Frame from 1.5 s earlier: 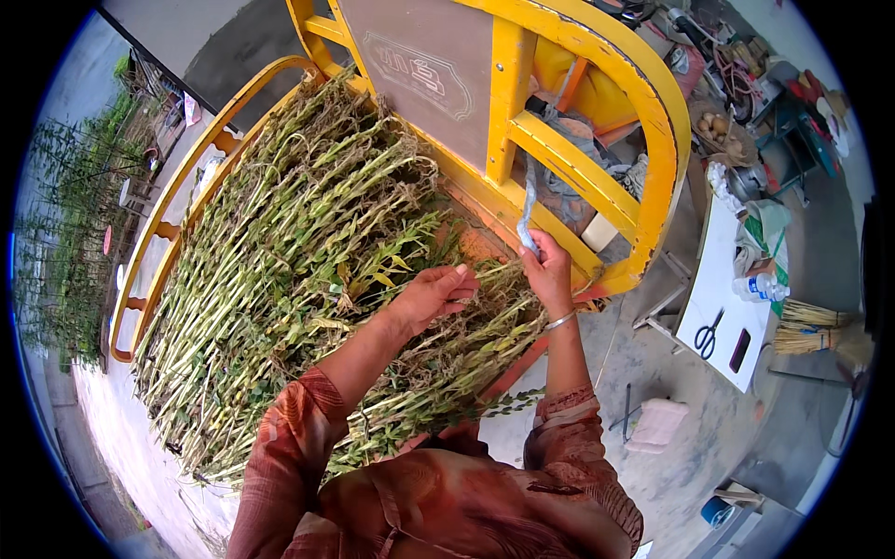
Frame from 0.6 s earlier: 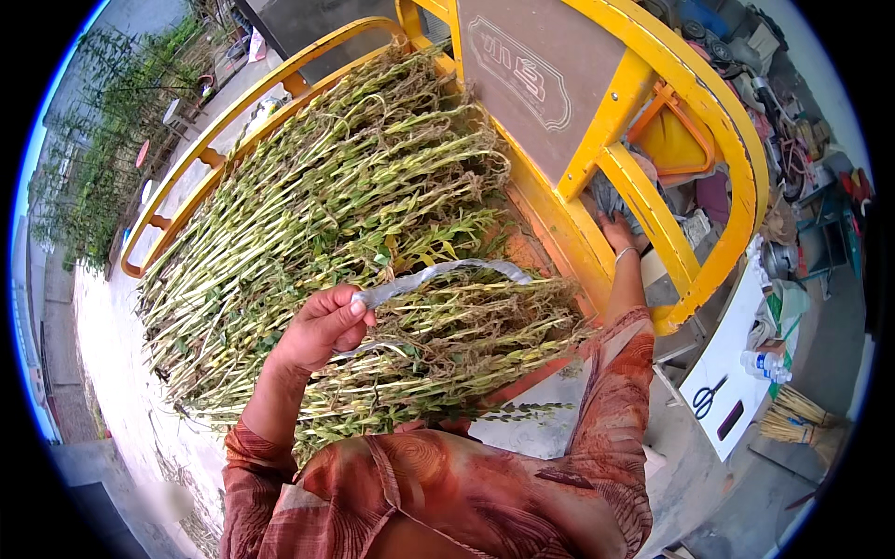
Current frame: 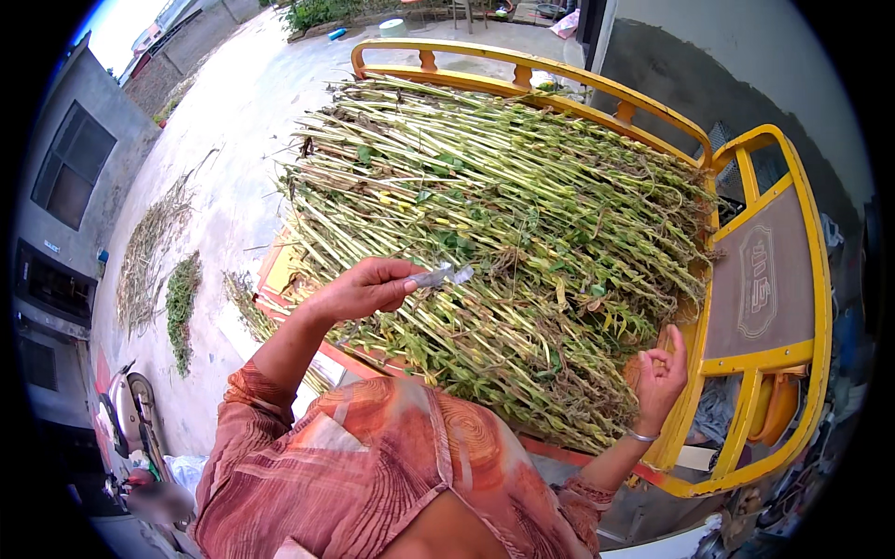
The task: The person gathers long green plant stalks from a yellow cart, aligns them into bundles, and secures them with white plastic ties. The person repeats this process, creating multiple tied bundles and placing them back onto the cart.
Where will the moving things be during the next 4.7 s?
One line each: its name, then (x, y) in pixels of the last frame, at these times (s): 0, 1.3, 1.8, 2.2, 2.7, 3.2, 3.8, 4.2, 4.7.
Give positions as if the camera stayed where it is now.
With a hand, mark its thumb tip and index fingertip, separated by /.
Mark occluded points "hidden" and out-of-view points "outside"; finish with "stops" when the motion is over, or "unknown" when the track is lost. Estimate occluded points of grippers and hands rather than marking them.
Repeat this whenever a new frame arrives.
white plastic tie strip: (445, 275) (444, 153) (438, 172) stops
bundle of green and brown stalks: hidden hidden hidden (382, 290) (390, 288) (397, 282) (402, 296) (385, 312) (378, 307)
left hand: (416, 284)/(432, 280) (439, 248)/(445, 257) (345, 273)/(352, 273) (352, 333)/(354, 336) (351, 333)/(355, 334) (360, 274)/(367, 276) (365, 261)/(376, 263) (342, 275)/(362, 275) (334, 283)/(347, 279)
right hand: (645, 363)/(674, 333) (516, 90)/(520, 72) (458, 332)/(461, 327) (417, 347)/(418, 331) (419, 327)/(424, 318) (439, 312)/(445, 296) (415, 313)/(417, 272) (409, 327)/(406, 282) (414, 313)/(409, 300)

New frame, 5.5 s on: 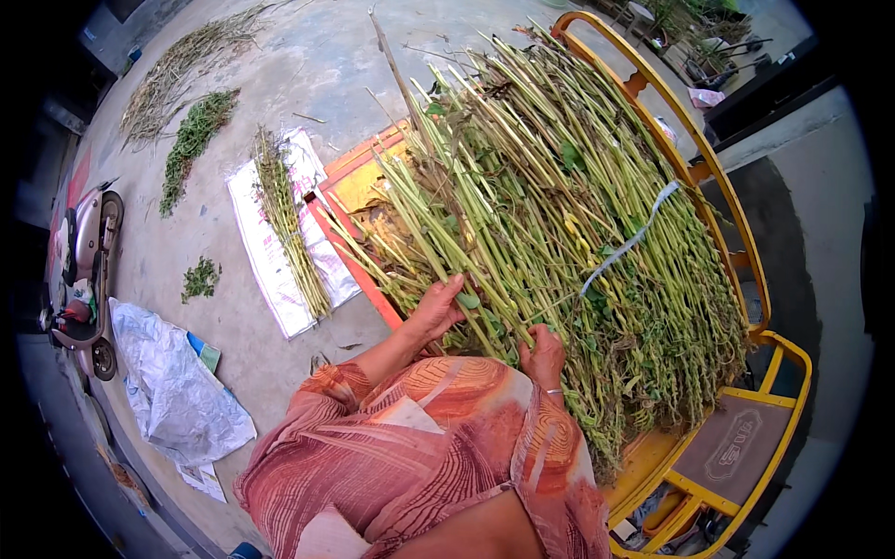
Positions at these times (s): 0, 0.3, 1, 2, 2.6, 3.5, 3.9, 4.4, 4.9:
bundle of green and brown stalks: (489, 310) (488, 307) (483, 306) (503, 325) (508, 307) (590, 337) (722, 357) (702, 218) (624, 219)
left hand: (460, 273)/(473, 278) (462, 243)/(466, 244) (454, 247)/(466, 242) (471, 251)/(476, 242) (454, 237)/(474, 233) (578, 184)/(568, 199) unknown
right hand: (519, 343)/(530, 332) (533, 338)/(540, 340) (502, 312)/(508, 315) (805, 223)/(799, 239) (550, 350)/(569, 353) (560, 420)/(576, 397) (642, 502)/(672, 437) (764, 384)/(759, 349) (689, 319)/(682, 317)

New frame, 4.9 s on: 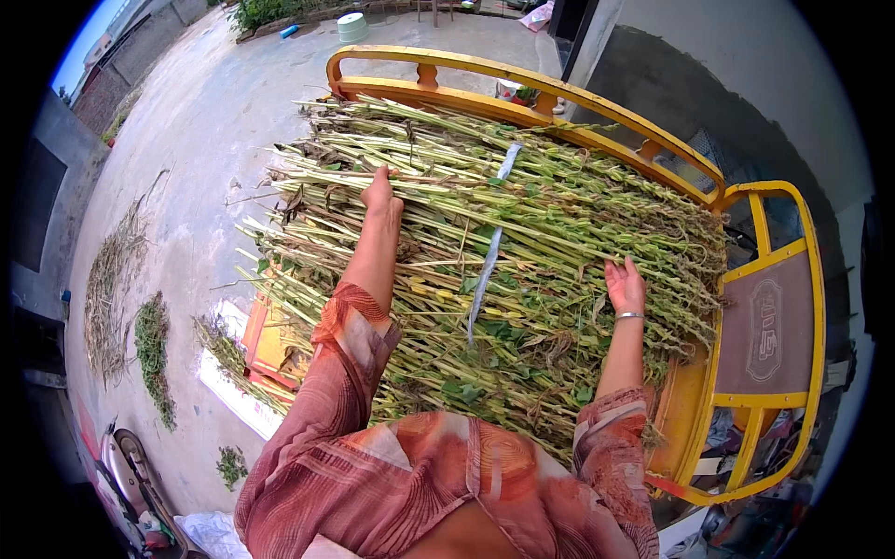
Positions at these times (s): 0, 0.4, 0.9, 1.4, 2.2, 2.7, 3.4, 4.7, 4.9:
bundle of green and brown stalks: (496, 212) (490, 208) (477, 215) stops
bundle of green stalks with pods: hidden hidden hidden hidden (399, 404) (393, 402) (384, 392) (349, 418) (341, 424)
left hand: (384, 164)/(384, 170) (366, 163)/(375, 166) (359, 407)/(366, 405) (360, 365)/(360, 356) (365, 379)/(372, 377) (390, 383)/(394, 384) (326, 355)/(318, 354) (299, 383)/(323, 378) (295, 389)/(319, 396)
right hand: (628, 256)/(621, 258) (548, 370)/(554, 353) (469, 423)/(472, 381) (481, 417)/(465, 391) (436, 396)/(437, 384) (360, 355)/(367, 351) (366, 370)/(371, 365) (336, 391)/(335, 377) (248, 345)/(236, 336)

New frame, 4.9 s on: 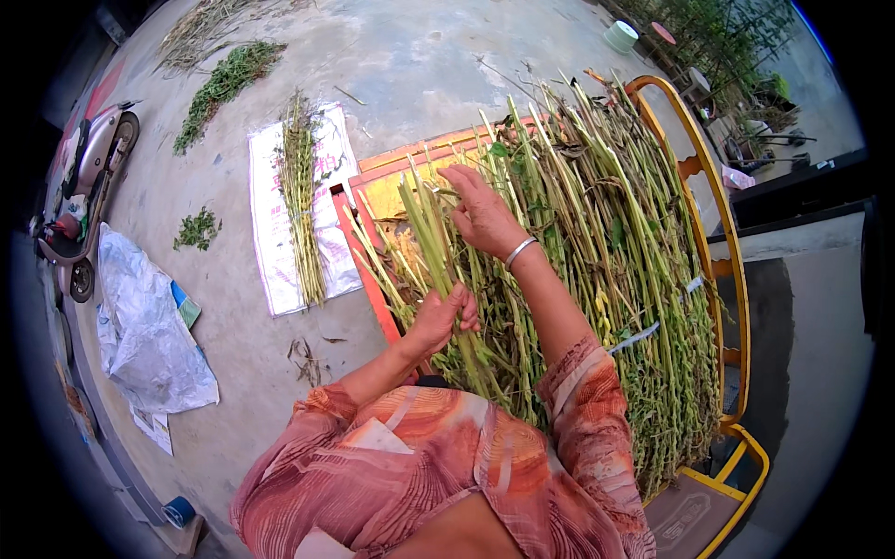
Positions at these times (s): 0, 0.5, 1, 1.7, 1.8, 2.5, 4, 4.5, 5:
bundle of green stalks with pods: (468, 349) (458, 350) (461, 352) (442, 375) (442, 375) (476, 359) (488, 344) (548, 368) (718, 490)
short green stalk piece: hidden (505, 116) (354, 102) stops
left hand: (458, 284)/(463, 306) (440, 277)/(443, 303) (450, 276)/(456, 291) (410, 304)/(414, 296) (409, 305)/(413, 297) (470, 292)/(472, 300) (480, 253)/(489, 263) (594, 295)/(592, 291) unknown
right hand: (455, 206)/(455, 188) (533, 148)/(529, 133) (505, 329)/(518, 323) (475, 397)/(481, 387) (477, 392)/(482, 384) (522, 330)/(531, 322) (518, 376)/(519, 369) (537, 435)/(565, 410) (583, 511)/(646, 507)

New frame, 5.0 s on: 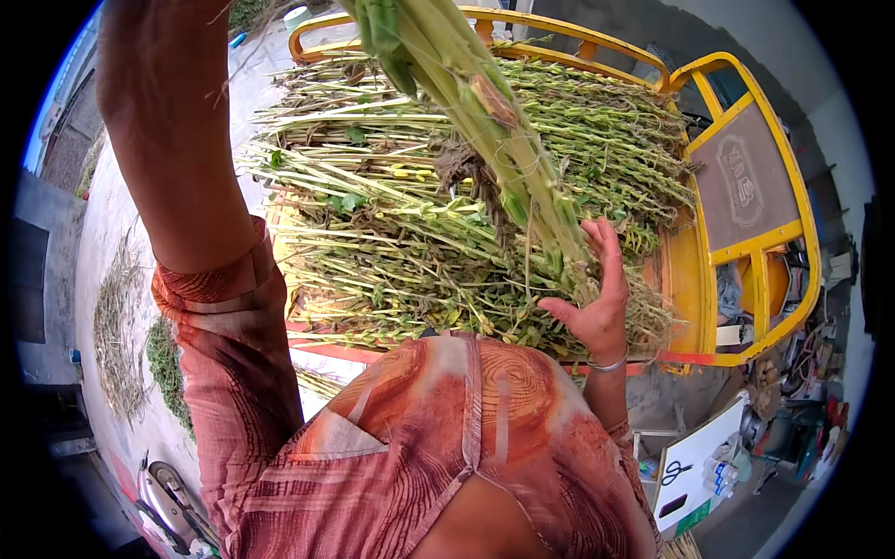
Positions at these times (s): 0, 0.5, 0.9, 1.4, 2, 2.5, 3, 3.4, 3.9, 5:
bundle of green stalks with pods: (482, 119) (735, 51) (766, 78) hidden (498, 68) (457, 97) (471, 97) (476, 109) (434, 107) (434, 107)
long stalk with yellow pods: (441, 212) (441, 212) (427, 186) (498, 260) hidden hidden hidden hidden hidden hidden
right hand: (539, 302)/(604, 220) (749, 154)/(791, 111) (481, 199)/(470, 178) (710, 180)/(720, 98) (675, 117)/(637, 107) (615, 95)/(602, 105) (601, 106)/(622, 108) (530, 95)/(542, 89) (531, 115)/(532, 102) (436, 251)/(432, 239)

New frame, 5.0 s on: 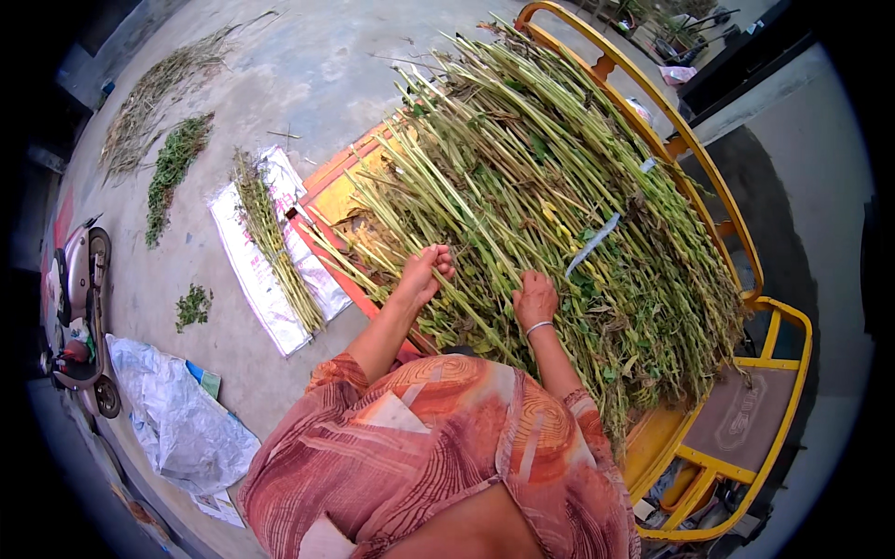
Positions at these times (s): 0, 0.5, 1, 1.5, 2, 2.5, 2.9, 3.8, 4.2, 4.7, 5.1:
bundle of pale green stalks: (461, 300) (459, 305) (449, 302) (449, 303) (443, 310) (446, 308) (446, 314) (452, 314) (450, 314) (447, 311) (434, 310)
left hand: (434, 244)/(446, 248) (440, 262)/(454, 267) (401, 236)/(416, 236) (406, 240)/(415, 240) (400, 248)/(410, 256) (400, 249)/(410, 240) (406, 252)/(408, 257) (410, 259)/(417, 269) (408, 261)/(411, 273) (416, 262)/(418, 261) (393, 258)/(395, 251)
right hand: (518, 290)/(524, 278) (477, 292)/(483, 289) (494, 284)/(498, 275) (474, 321)/(482, 314) (492, 292)/(497, 282) (489, 335)/(485, 321) (504, 292)/(508, 277) (485, 285)/(489, 265) (502, 278)/(510, 264) (508, 304)/(516, 298) (529, 307)/(534, 303)

